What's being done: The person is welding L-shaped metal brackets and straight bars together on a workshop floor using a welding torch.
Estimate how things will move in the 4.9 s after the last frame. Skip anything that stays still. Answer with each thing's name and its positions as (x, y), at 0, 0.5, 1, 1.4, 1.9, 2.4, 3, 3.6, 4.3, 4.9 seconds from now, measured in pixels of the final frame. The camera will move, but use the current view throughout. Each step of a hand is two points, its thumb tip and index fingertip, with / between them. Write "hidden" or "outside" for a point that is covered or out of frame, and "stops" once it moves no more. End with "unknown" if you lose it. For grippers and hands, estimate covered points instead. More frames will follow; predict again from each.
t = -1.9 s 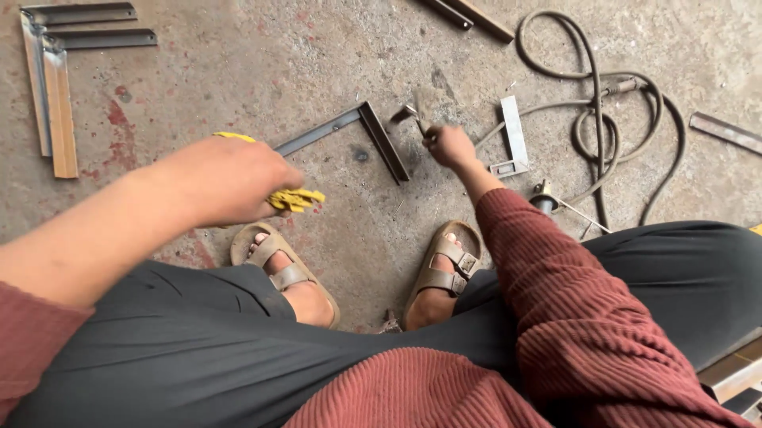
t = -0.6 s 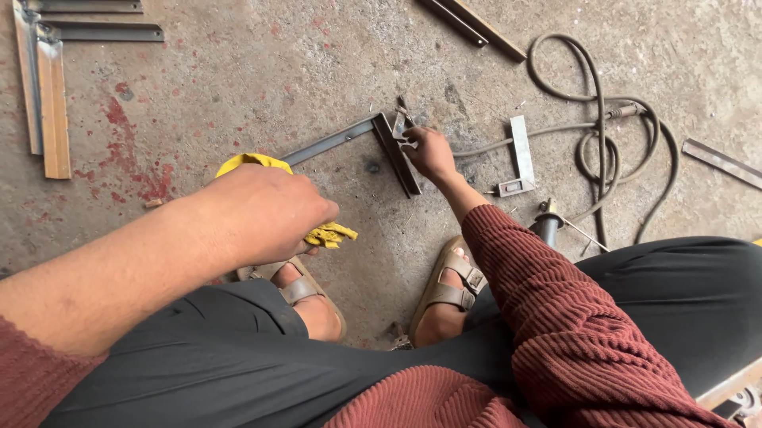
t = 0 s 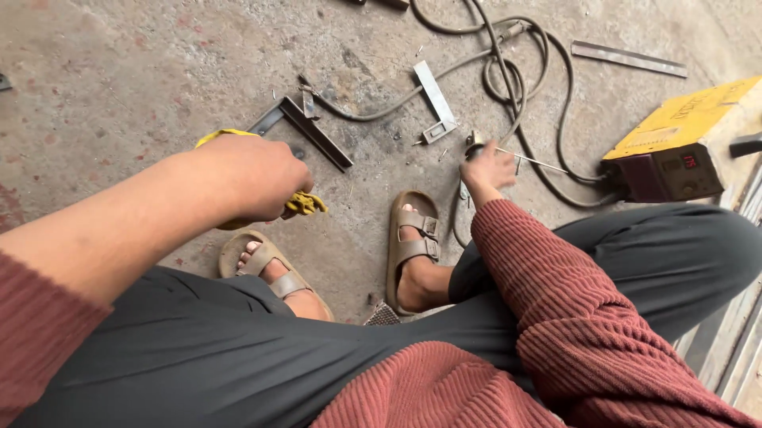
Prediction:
yellow cloth: (302, 203) (329, 185) (379, 270) (417, 283) (421, 280) stops
welding electrode holder with rod: (475, 147) (435, 68) (315, 201) (321, 207) (332, 195) (323, 204) (325, 209) (323, 208) (320, 209) (313, 212)
left hand: (266, 206)/(289, 202) (320, 201)/(324, 176) (386, 228)/(371, 210) (414, 238)/(420, 237) (415, 238)/(419, 244) (412, 239)/(418, 238) (410, 239)/(422, 242) (405, 236)/(417, 240) (403, 239)/(415, 241) (402, 234)/(396, 224)
right hand: (460, 163)/(490, 146) (427, 90)/(457, 65) (368, 196)/(344, 150) (370, 239)/(350, 171) (369, 230)/(376, 181) (369, 233)/(369, 186) (367, 239)/(367, 192) (364, 239)/(365, 193) (363, 236)/(358, 190) (367, 230)/(349, 176)

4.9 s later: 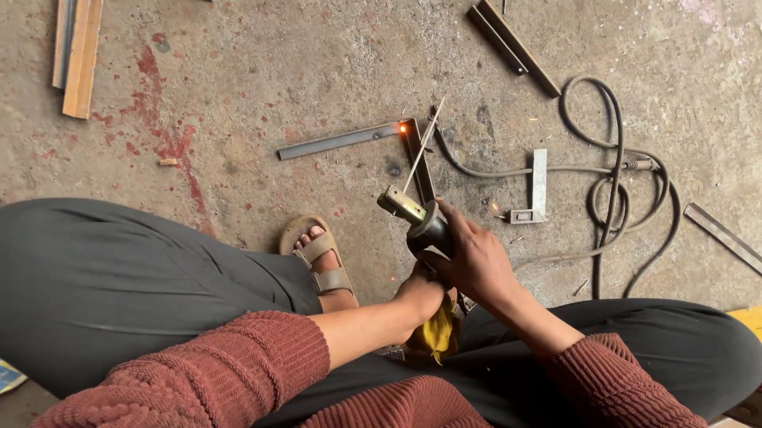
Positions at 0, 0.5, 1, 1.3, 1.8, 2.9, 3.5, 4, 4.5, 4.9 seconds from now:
welding electrode holder with rod: (424, 224) (413, 233) (413, 234) (411, 232) (411, 234) (413, 234) (416, 230) stops
left hand: (445, 280)/(442, 267) (455, 294)/(449, 289) (453, 295)/(446, 298) (449, 297)/(435, 290) (442, 301)/(439, 299) (447, 298)/(435, 289) (447, 298)/(446, 297) (458, 297)/(447, 290) (453, 300)/(449, 299) (456, 299)/(438, 286)
right hand: (425, 258)/(442, 204) (424, 266)/(424, 201) (422, 266)/(421, 202) (420, 263)/(419, 202) (419, 264)/(420, 203) (420, 264)/(420, 206) (423, 263)/(427, 200) stops

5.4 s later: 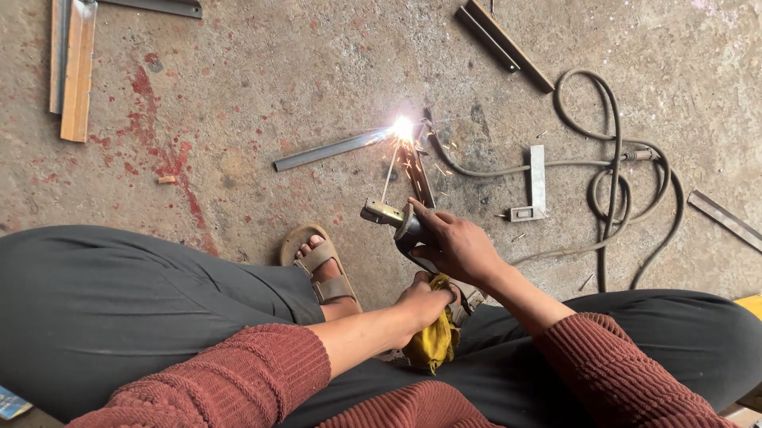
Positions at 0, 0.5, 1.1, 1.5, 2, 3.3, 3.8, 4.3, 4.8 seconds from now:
left hand: (451, 294)/(437, 282) (452, 297)/(450, 297) (457, 294)/(443, 292) (455, 293)/(439, 277) (464, 312)/(459, 293) (462, 322)/(458, 305) (461, 320)/(456, 302) (461, 319)/(450, 305) (462, 320)/(446, 311)

